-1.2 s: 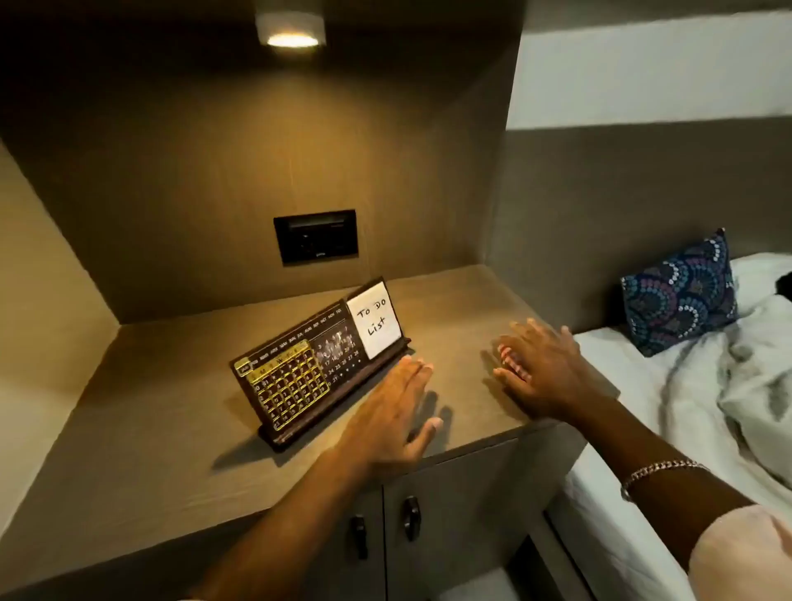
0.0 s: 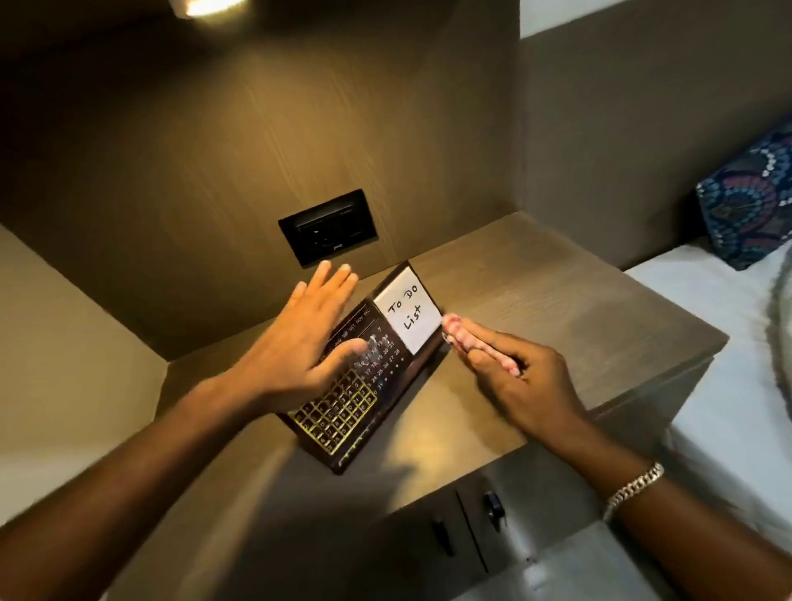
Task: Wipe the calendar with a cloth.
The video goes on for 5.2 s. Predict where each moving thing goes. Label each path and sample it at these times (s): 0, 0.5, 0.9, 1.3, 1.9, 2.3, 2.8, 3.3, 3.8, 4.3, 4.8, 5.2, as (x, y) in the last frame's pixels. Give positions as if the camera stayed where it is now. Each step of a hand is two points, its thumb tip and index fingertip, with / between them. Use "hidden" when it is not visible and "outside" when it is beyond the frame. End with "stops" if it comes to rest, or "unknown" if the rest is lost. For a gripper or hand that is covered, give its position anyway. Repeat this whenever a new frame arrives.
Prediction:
red and white checked cloth: (480, 346) (372, 340) (367, 333) (356, 337) (371, 343) (371, 335) (373, 343) (371, 344) (361, 352) (365, 346) (375, 347) (477, 308)
left hand: (367, 341)/(355, 273) (342, 369)/(360, 295) (337, 366)/(358, 295) (337, 362)/(354, 294) (333, 365)/(352, 295) (333, 365)/(351, 297) (339, 367)/(355, 294) (341, 367)/(355, 294) (350, 368)/(358, 292) (350, 365)/(359, 287) (354, 360)/(363, 283) (354, 332)/(363, 286)
right hand: (474, 353)/(464, 321) (359, 359)/(378, 321) (349, 371)/(367, 311) (347, 382)/(361, 313) (346, 385)/(379, 323) (357, 374)/(381, 310) (359, 386)/(380, 318) (357, 390)/(375, 320) (354, 390)/(362, 319) (356, 383)/(362, 317) (360, 375)/(378, 320) (477, 293)/(464, 278)

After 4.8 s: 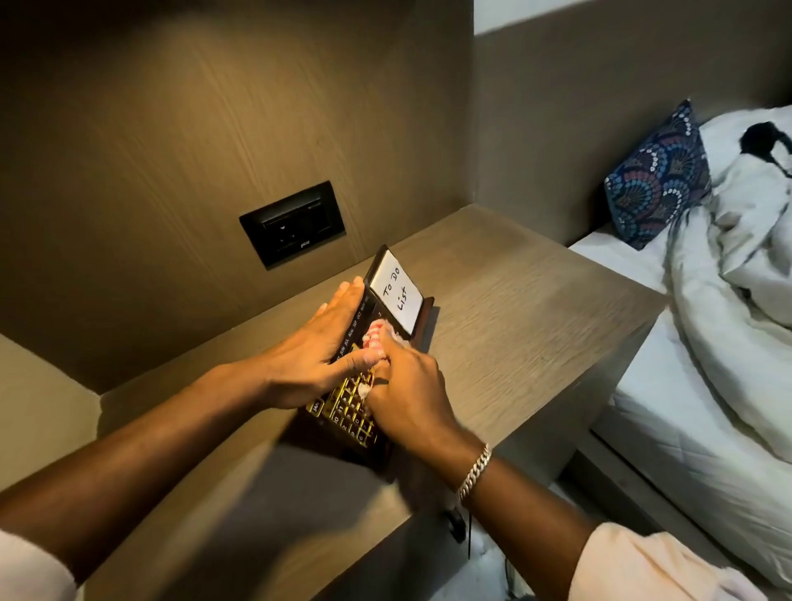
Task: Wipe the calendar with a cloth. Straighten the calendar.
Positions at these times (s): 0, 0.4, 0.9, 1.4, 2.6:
red and white checked cloth: (376, 344) (477, 294) (566, 293) (587, 299) (587, 299)
desk calendar with to-do note: (368, 356) (368, 356) (368, 356) (368, 356) (318, 278)
left hand: (380, 355)/(364, 278) (371, 327)/(362, 282) (413, 328)/(356, 288) (348, 406)/(268, 410) (246, 306)/(272, 303)
right hand: (368, 375)/(378, 316) (486, 277)/(465, 266) (558, 321)/(549, 285) (522, 296)/(501, 251) (394, 288)/(390, 252)

